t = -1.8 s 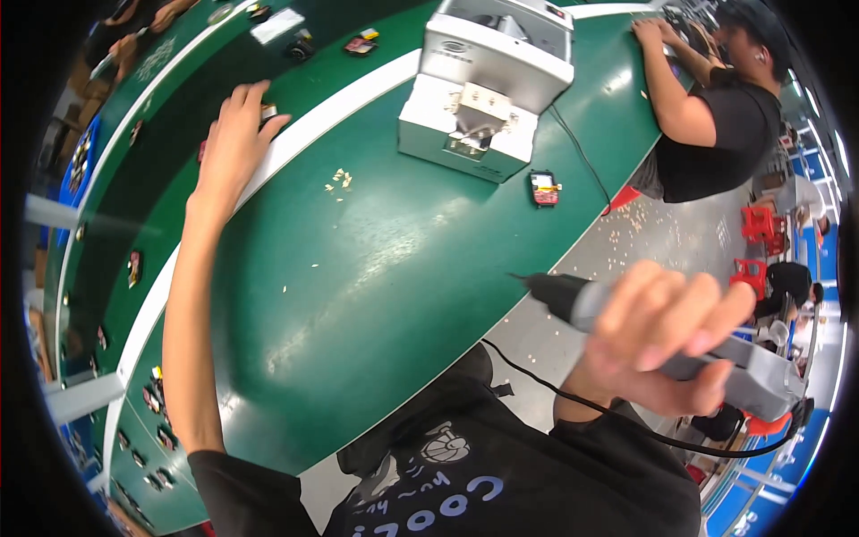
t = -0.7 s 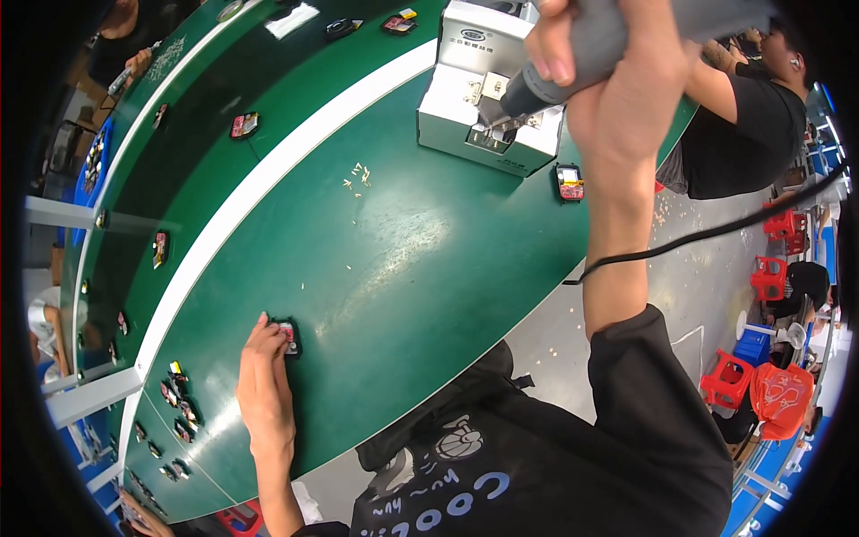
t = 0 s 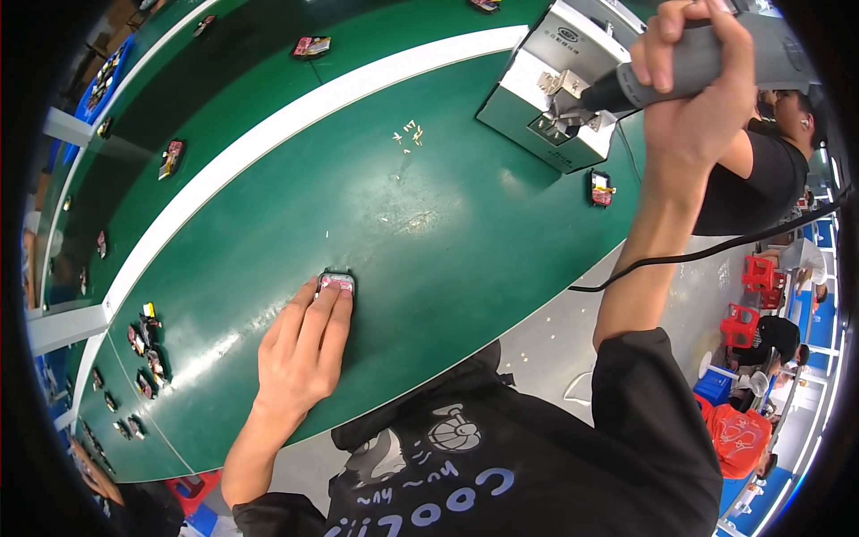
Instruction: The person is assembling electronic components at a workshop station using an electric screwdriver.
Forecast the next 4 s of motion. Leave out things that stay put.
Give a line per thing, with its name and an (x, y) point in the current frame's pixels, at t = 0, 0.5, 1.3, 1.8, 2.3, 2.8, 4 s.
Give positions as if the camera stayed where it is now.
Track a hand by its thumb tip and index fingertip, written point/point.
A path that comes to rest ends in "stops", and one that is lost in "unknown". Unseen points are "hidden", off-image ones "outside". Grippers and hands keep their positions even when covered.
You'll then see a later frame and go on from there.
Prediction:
gray electric screwdriver: (698, 64) (631, 125) (438, 289) (457, 268) (428, 268) (429, 273) (424, 229)
black watch case with red circuit board: (336, 290) (350, 291) (355, 288) stops
left hand: (328, 319)/(335, 294) (346, 318)/(351, 299) (351, 314)/(354, 296) (354, 312)/(360, 292) (360, 306)/(357, 295) (359, 304)/(356, 296) (357, 313)/(355, 296)
right hand: (716, 7)/(692, 17) (673, 49)/(623, 63) (529, 210)/(432, 240) (493, 200)/(431, 227) (418, 214)/(389, 232) (423, 217)/(393, 233) (354, 219)/(383, 224)

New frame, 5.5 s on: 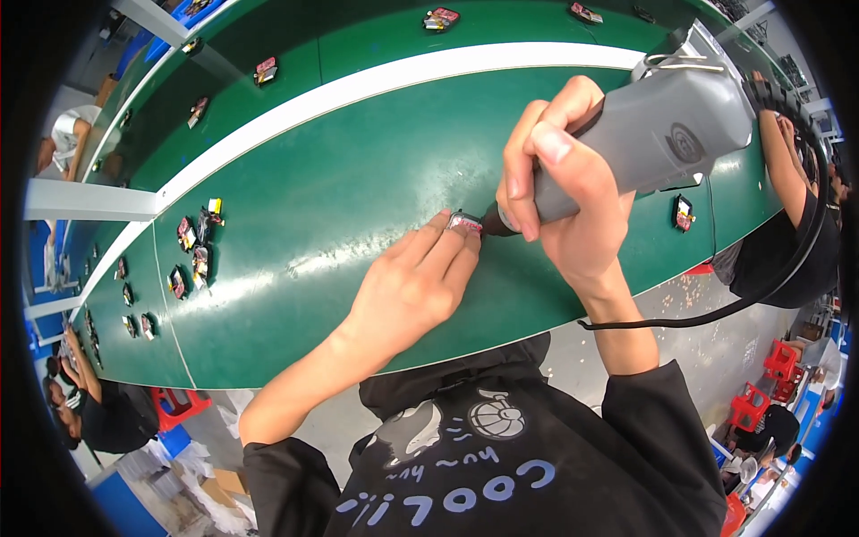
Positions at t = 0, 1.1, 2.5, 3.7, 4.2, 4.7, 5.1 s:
gray electric screwdriver: (620, 150) (642, 221) (716, 289) (701, 294) (698, 261) (709, 323) (683, 273)
black watch case with red circuit board: (440, 19) hidden hidden (527, 14) (251, 178) (242, 190) (242, 190)
black watch case with red circuit board: (266, 70) (266, 70) (266, 70) (266, 70) (266, 70) (385, 36) (301, 180)
left hand: (452, 263)/(465, 240) (465, 269)/(475, 239) (563, 42)/(558, 6) (524, 37)/(504, 14) (280, 172)/(240, 142) (389, 54)/(383, 28) (368, 242)/(378, 189)
right hand: (544, 130)/(550, 153) (711, 195)/(664, 190) (730, 280)/(703, 272) (728, 283)/(706, 280) (732, 246)/(707, 242) (746, 319)/(725, 307) (740, 283)/(712, 260)

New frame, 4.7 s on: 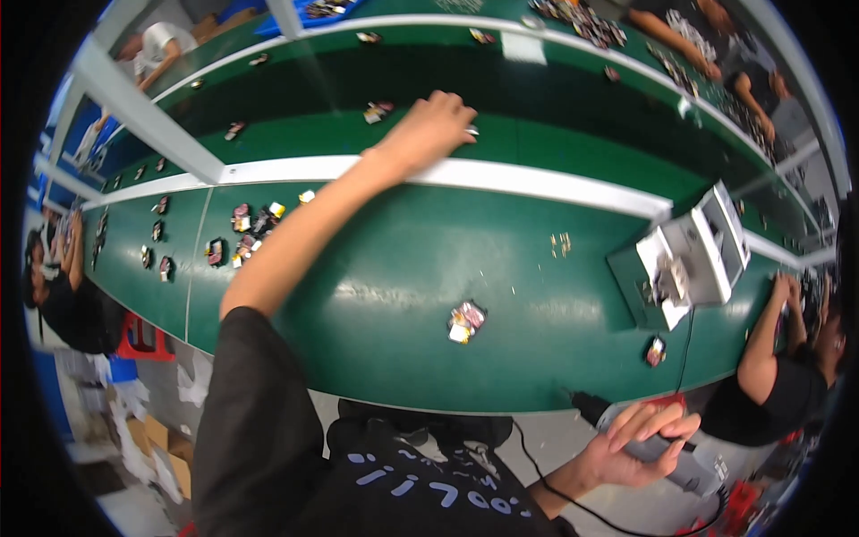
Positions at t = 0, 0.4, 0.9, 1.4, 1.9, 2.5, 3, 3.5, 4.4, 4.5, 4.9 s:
gray electric screwdriver: (648, 443) (632, 397) (622, 414) (597, 389) (564, 368) (573, 376) (553, 347) (546, 334) (550, 325) (549, 324) (544, 321)
black watch case with red circuit board: (466, 321) (466, 321) (480, 317) (476, 318) (483, 314) stops
black watch case with red circuit board: (468, 132) (361, 224) stops
left hand: (465, 142)/(468, 116) (394, 295)/(419, 258) (452, 328)/(477, 311) (451, 328)/(472, 312) (463, 314)/(476, 303) (460, 326)/(479, 312) (462, 329)/(477, 316) stops
right hand: (682, 446)/(667, 433) (676, 413)/(661, 391) (664, 435)/(651, 408) (644, 414)/(632, 387) (639, 408)/(609, 362) (650, 409)/(626, 369) (609, 415)/(589, 349) (605, 366)/(579, 325) (602, 330)/(578, 314) (598, 322)/(575, 310) (589, 322)/(566, 307)

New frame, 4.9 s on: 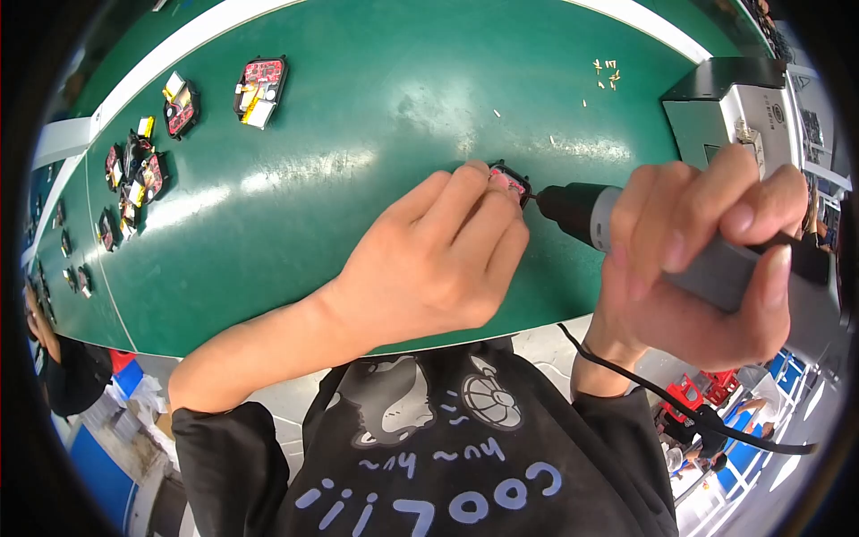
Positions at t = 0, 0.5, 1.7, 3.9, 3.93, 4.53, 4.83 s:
gray electric screwdriver: (691, 248) (702, 285) (727, 312) (688, 303) (691, 303) (683, 295) (686, 296)
left hand: (480, 218)/(496, 203) (479, 228)/(493, 207) (466, 207)/(500, 184) (478, 211)/(493, 200) (479, 210)/(493, 202) (475, 219)/(499, 200) (482, 220)/(503, 204)
right hand: (780, 283)/(747, 239) (718, 314)/(712, 252) (770, 285)/(746, 262) (768, 373)/(753, 316) (772, 383)/(759, 320) (774, 392)/(758, 309) (761, 394)/(744, 310)

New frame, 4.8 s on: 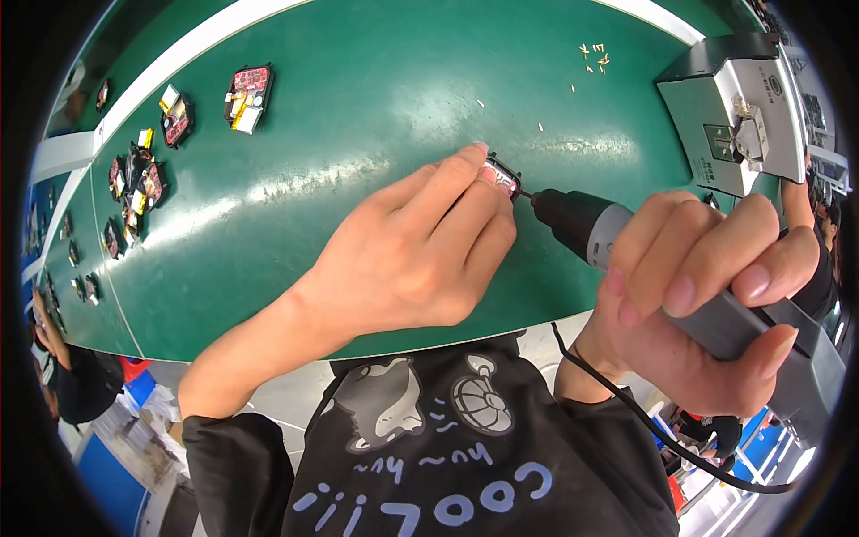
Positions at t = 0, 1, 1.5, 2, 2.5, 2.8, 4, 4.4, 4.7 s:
gray electric screwdriver: (685, 279) (677, 282) (667, 294) (674, 290) (698, 275) (691, 258) (707, 280) (728, 249) (728, 228)
left hand: (473, 214)/(491, 196) (476, 211)/(490, 194) (471, 220)/(488, 198) (467, 212)/(487, 186) (481, 215)/(485, 202) (485, 201)/(487, 195) (473, 215)/(473, 202) (481, 215)/(483, 200) (475, 210)/(482, 199)
right hand: (776, 390)/(753, 291) (771, 367)/(744, 284) (729, 391)/(724, 303) (720, 399)/(722, 311) (761, 331)/(729, 248) (755, 315)/(729, 243) (755, 296)/(728, 233) (758, 214)/(709, 173) (751, 194)/(713, 171)

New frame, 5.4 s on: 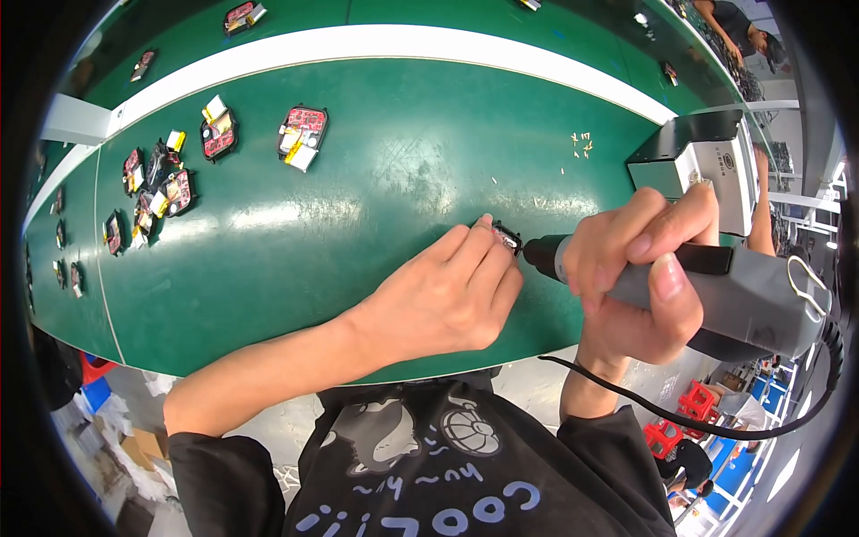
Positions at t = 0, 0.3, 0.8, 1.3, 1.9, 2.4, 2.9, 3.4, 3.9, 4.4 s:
gray electric screwdriver: (674, 282) (676, 293) (687, 280) (691, 276) (686, 288) (686, 293) (684, 285) (755, 313) (798, 243) (773, 220)
black watch case with red circuit board: (502, 242) (502, 240) (503, 238) (503, 242) (500, 243) (501, 245) (501, 244) (500, 251) (489, 253) (492, 252)
left hand: (480, 283)/(484, 265) (480, 277)/(482, 263) (486, 277)/(486, 260) (486, 277)/(486, 266) (483, 269)/(481, 265) (483, 267)/(482, 266) (482, 269)/(481, 265) (479, 276)/(494, 264) (467, 269)/(493, 254) (466, 267)/(489, 255)
right hand: (670, 265)/(649, 242) (667, 294)/(654, 261) (665, 272)/(655, 240) (674, 261)/(659, 234) (697, 275)/(672, 256) (698, 279)/(674, 260) (673, 270)/(658, 250) (805, 329)/(796, 300) (817, 217)/(799, 202) (804, 199)/(789, 193)

